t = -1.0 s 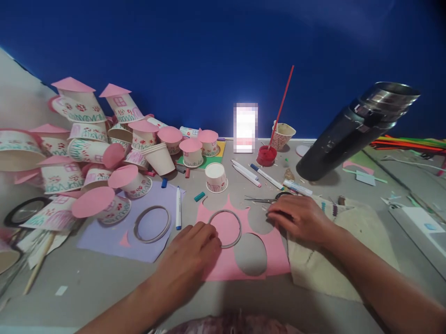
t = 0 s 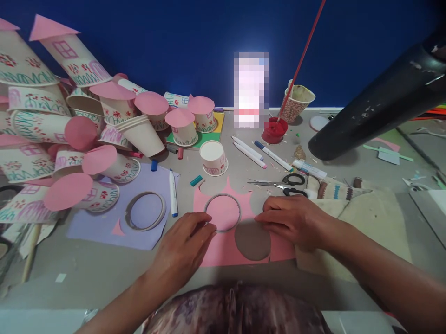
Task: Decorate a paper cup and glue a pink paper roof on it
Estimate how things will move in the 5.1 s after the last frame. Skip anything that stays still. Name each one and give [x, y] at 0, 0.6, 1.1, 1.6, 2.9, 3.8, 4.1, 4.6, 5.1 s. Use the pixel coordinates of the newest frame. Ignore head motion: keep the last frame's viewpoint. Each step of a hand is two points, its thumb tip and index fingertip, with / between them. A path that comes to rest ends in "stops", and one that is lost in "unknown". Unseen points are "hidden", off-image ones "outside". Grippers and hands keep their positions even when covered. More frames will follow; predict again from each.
white marker with pink end: [250, 155] [250, 155] [250, 155] [250, 155] [250, 155] [250, 155] [250, 155] [247, 161] [280, 174]
left hand: [208, 231]/[215, 228] [205, 229]/[215, 229] [204, 231]/[216, 229] [207, 226]/[210, 223] [209, 227]/[218, 227] [207, 231]/[217, 229] [207, 234]/[217, 235] [201, 239]/[217, 238] [200, 240]/[219, 233]
right hand: [263, 222]/[258, 222] [263, 221]/[257, 225] [263, 221]/[257, 226] [264, 215]/[269, 229] [264, 220]/[258, 223] [284, 157]/[286, 162] [268, 155]/[271, 158] [265, 170]/[256, 157] [296, 192]/[284, 178]

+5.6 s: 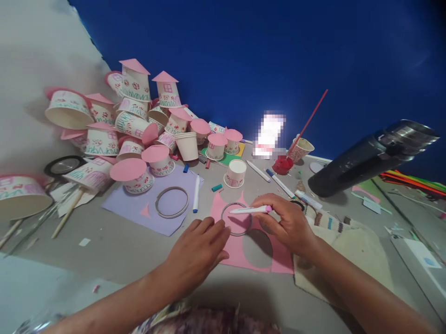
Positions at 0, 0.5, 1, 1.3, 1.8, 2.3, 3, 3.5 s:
white marker with pink end: [251, 211] [238, 210] [246, 208] [241, 207] [242, 215] [239, 212] [239, 204] [283, 201]
left hand: [223, 252]/[228, 236] [224, 255]/[228, 234] [225, 255]/[228, 235] [226, 254]/[227, 235] [226, 253]/[228, 233] [225, 251]/[224, 238] [225, 250]/[225, 239] [220, 229]/[225, 234]
right hand: [255, 212]/[251, 209] [242, 213]/[235, 209] [246, 208]/[249, 210] [240, 209]/[248, 212] [239, 203]/[250, 210] [237, 200]/[248, 207] [242, 193]/[246, 203] [293, 195]/[290, 201]

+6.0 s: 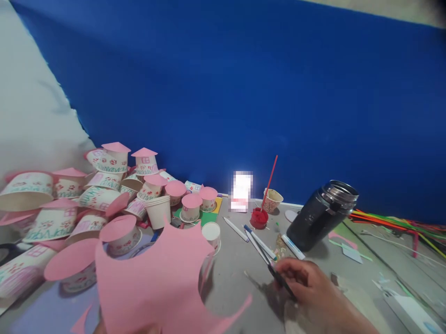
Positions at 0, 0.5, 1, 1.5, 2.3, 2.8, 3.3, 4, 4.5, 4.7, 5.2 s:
pink paper sheet with round cutouts: hidden hidden [201, 288] [203, 284] [208, 290] [208, 290] [208, 287] [208, 288] [204, 296] [203, 298] [202, 302]
black-handled scissors: [270, 267] [268, 269] [260, 268] [237, 292] [247, 316] [253, 329] [251, 330] [251, 330] [249, 329] [236, 293] [235, 292]
right hand: [278, 291]/[271, 280] [270, 289]/[251, 270] [257, 290]/[251, 297] outside unknown

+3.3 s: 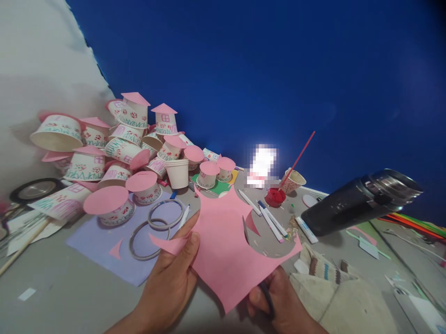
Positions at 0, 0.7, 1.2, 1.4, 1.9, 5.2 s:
pink paper sheet with round cutouts: [223, 247] [223, 248] [219, 254] [218, 255] [217, 257] [188, 276]
black-handled scissors: [263, 291] [262, 291] [260, 289] [249, 257] [248, 256] [244, 277]
left hand: [198, 229]/[200, 212] [195, 226]/[199, 211] [193, 222]/[198, 209] [196, 225]/[198, 211] [195, 224]/[200, 209] [192, 234]/[206, 219]
right hand: [238, 299]/[249, 296] [242, 298]/[246, 298] [238, 304]/[245, 305] [236, 303]/[243, 300] [238, 302]/[246, 296] [236, 324]/[250, 310]

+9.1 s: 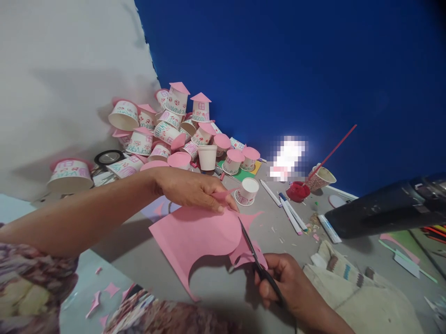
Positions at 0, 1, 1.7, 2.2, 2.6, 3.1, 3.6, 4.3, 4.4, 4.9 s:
pink paper sheet with round cutouts: hidden [197, 236] [197, 232] [206, 226] [205, 229] stops
right hand: [249, 297]/[257, 292] [249, 293]/[259, 290] [246, 286]/[259, 289] [252, 279]/[263, 285] [256, 279]/[261, 285] [256, 283]/[261, 287] [259, 282]/[261, 287] [265, 284]/[261, 288] [262, 283]/[261, 288] [258, 284]/[262, 288]

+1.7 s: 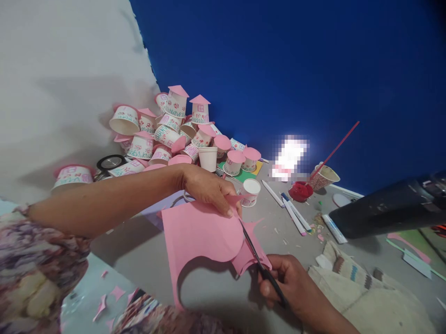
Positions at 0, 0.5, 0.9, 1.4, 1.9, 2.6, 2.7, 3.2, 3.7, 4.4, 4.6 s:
pink paper sheet with round cutouts: [201, 234] [210, 227] [208, 231] [207, 230] stops
left hand: [231, 226]/[236, 234] [238, 216]/[222, 215] [231, 210]/[211, 213] [229, 214]/[208, 205] [226, 213]/[206, 204] [228, 211]/[207, 206] [228, 211]/[207, 206] [229, 211]/[207, 204] [231, 214]/[209, 205] stops
right hand: [251, 289]/[265, 291] [257, 281]/[269, 287] [261, 281]/[266, 288] [261, 285]/[267, 290] [265, 284]/[266, 290] [270, 286]/[267, 290] [267, 285]/[267, 290] [263, 286]/[267, 290] [263, 288]/[266, 293] [261, 293]/[269, 296] [261, 293]/[268, 295]

